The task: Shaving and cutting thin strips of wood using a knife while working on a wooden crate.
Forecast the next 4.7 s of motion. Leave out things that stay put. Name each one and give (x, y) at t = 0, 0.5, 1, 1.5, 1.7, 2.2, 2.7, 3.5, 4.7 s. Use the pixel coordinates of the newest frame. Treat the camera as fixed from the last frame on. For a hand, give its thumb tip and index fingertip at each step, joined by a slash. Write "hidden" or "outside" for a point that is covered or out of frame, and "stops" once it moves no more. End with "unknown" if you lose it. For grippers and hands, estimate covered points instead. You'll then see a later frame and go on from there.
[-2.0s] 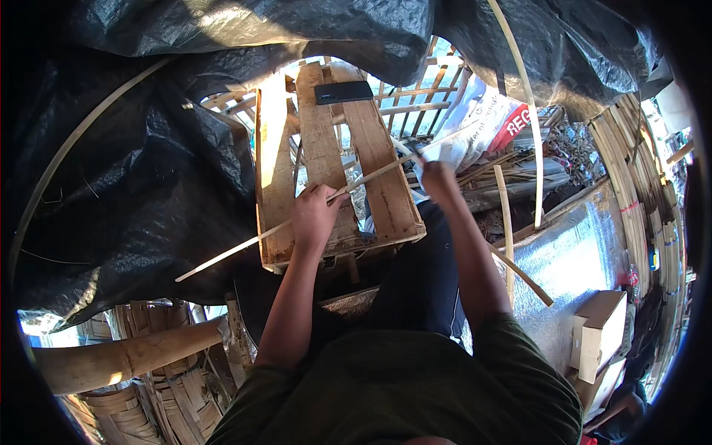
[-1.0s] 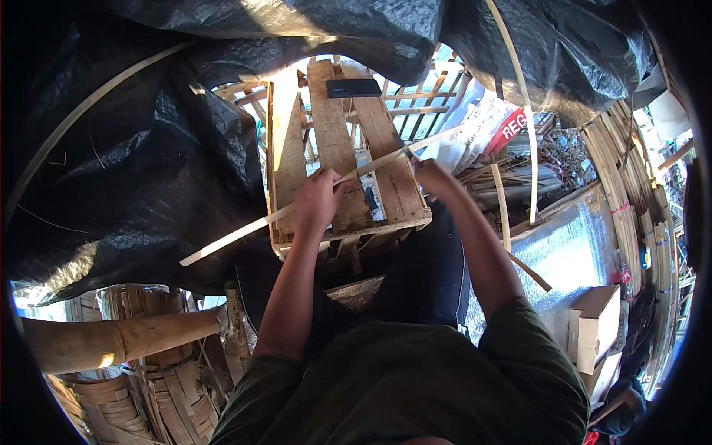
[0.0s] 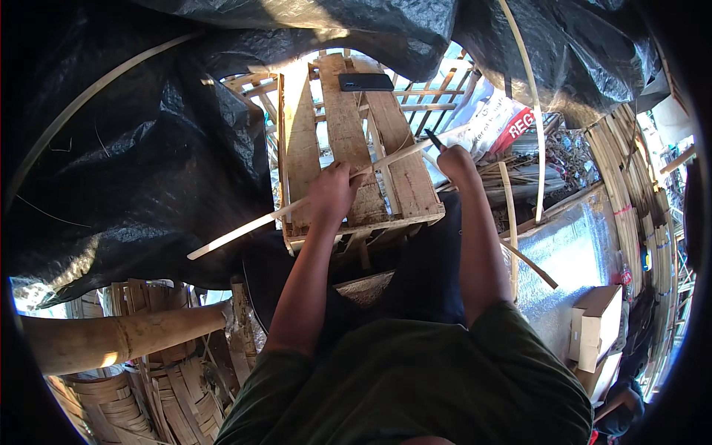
long thin bamboo strip: (345, 179) (343, 181) (339, 184) (336, 189) (336, 187) (333, 189) (344, 182) (350, 181) (367, 180)
knife with pink handle: (441, 147) (369, 174) (381, 145) (354, 145) (353, 147) (405, 99) (461, 144) (445, 103) (415, 155)
right hand: (420, 166)/(426, 176) (389, 176)/(393, 185) (378, 159)/(390, 170) (358, 163)/(364, 166) (358, 163)/(363, 167) (405, 108)/(413, 111) (461, 147)/(453, 158) (452, 109)/(455, 114) (417, 163)/(424, 159)

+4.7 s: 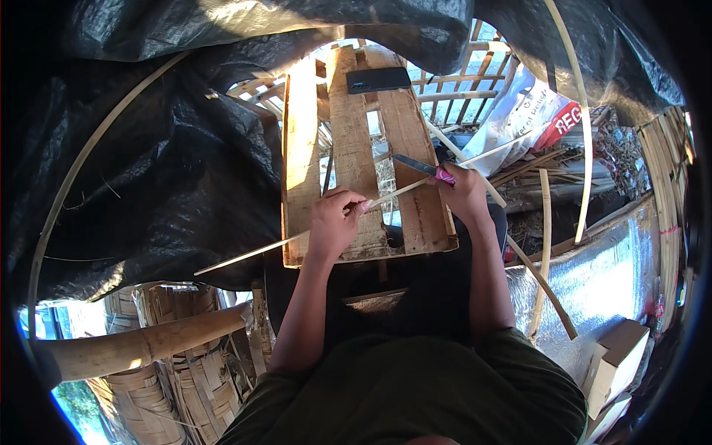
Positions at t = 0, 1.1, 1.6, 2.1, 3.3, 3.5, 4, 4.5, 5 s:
long thin bamboo strip: (372, 204) (371, 188) (383, 190) (395, 187) (382, 186) stops
knife with pink handle: (432, 171) (436, 171) (461, 170) (515, 167) (486, 169) (482, 172) (522, 166) (493, 165) (505, 164)
left hand: (367, 202)/(363, 199) (336, 178)/(330, 158) (393, 195)/(389, 187) (393, 192)/(385, 185) (397, 190)/(389, 184) stops
right hand: (433, 180)/(442, 175) (434, 179)/(445, 178) (465, 177)/(467, 175) (507, 177)/(503, 190) (497, 174)/(495, 181) (490, 176)/(487, 186) (509, 174)/(504, 184) (501, 165)/(507, 172) (489, 169)/(489, 184)

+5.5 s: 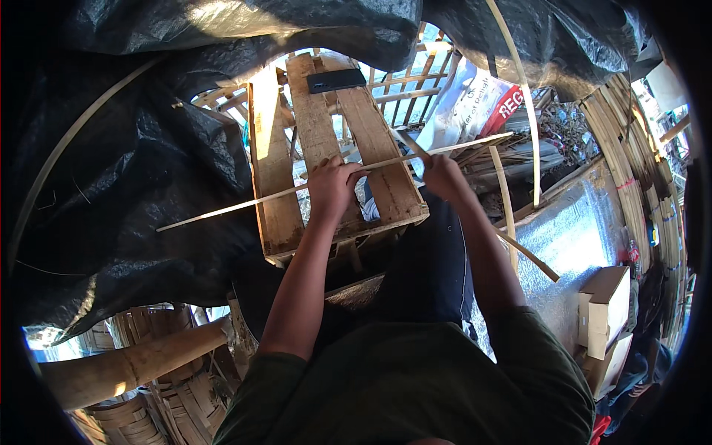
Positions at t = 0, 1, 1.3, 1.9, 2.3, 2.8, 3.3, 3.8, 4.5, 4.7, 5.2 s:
long thin bamboo strip: (345, 171) (362, 170) (365, 168) (366, 168) (358, 171) (354, 173) (349, 171) (348, 173) stops
knife with pink handle: (422, 154) (468, 251) (483, 171) (481, 191) (470, 202) (465, 174) (421, 158) (429, 160) (439, 138) (443, 138) (443, 125)
left hand: (366, 173)/(357, 168) (361, 175)/(352, 168) (360, 174)/(351, 168) (359, 174)/(352, 168) (361, 175)/(353, 170) (362, 174)/(354, 171) (363, 172)/(357, 169) (366, 173)/(357, 169) (315, 194)/(315, 185) (315, 195)/(316, 189) (333, 190)/(323, 183)
right hand: (431, 156)/(433, 162) (474, 250)/(464, 262) (481, 172)/(467, 171) (477, 203)/(464, 207) (474, 218)/(461, 217) (462, 182)/(454, 190) (436, 155)/(434, 173) (432, 164)/(435, 180) (428, 141)/(433, 159) (431, 139)/(434, 158) (427, 131)/(438, 139)

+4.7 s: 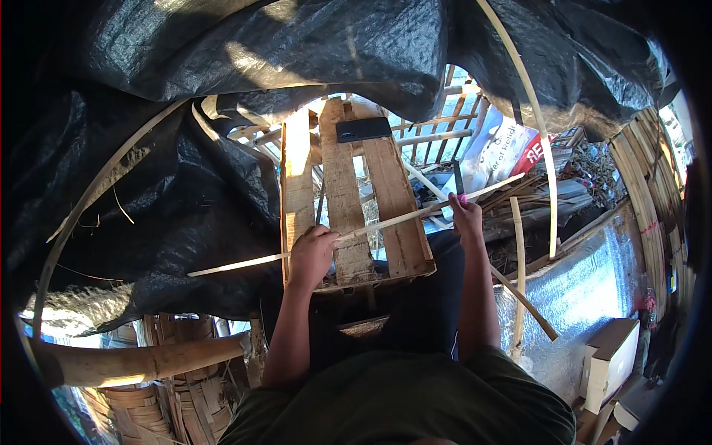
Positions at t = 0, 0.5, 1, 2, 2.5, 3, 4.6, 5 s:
long thin bamboo strip: (362, 231) (363, 228) (365, 226) (336, 234) (333, 234) (330, 234) (366, 230) (373, 251)
knife with pink handle: (461, 192) (461, 180) (446, 181) (419, 213) (437, 213) (443, 212) (478, 187) (503, 192)
left hand: (335, 243)/(335, 238) (351, 239)/(343, 232) (351, 238)/(343, 232) (353, 231)/(353, 230) (351, 227)/(357, 227) (352, 231)/(356, 224) (349, 239)/(337, 238) (375, 254)/(364, 253)
right hand: (449, 193)/(451, 211) (445, 187)/(456, 193) (435, 190)/(441, 189) (411, 224)/(421, 227) (429, 226)/(438, 233) (442, 218)/(438, 228) (474, 186)/(475, 204) (494, 193)/(495, 209)

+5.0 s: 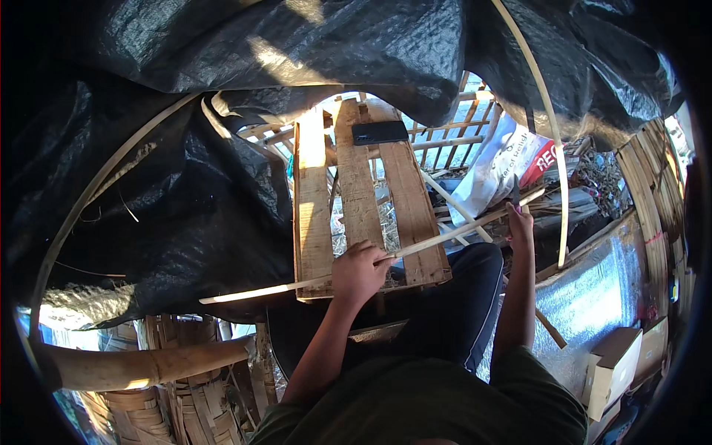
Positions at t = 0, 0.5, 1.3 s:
long thin bamboo strip: (387, 257) (372, 249) (377, 248)
knife with pink handle: (516, 200) (486, 203) (499, 192)
left hand: (391, 260)/(379, 259) (328, 265)/(321, 265) (405, 241)/(399, 239)
right hand: (507, 201)/(508, 217) (475, 203)/(478, 215) (499, 197)/(495, 213)

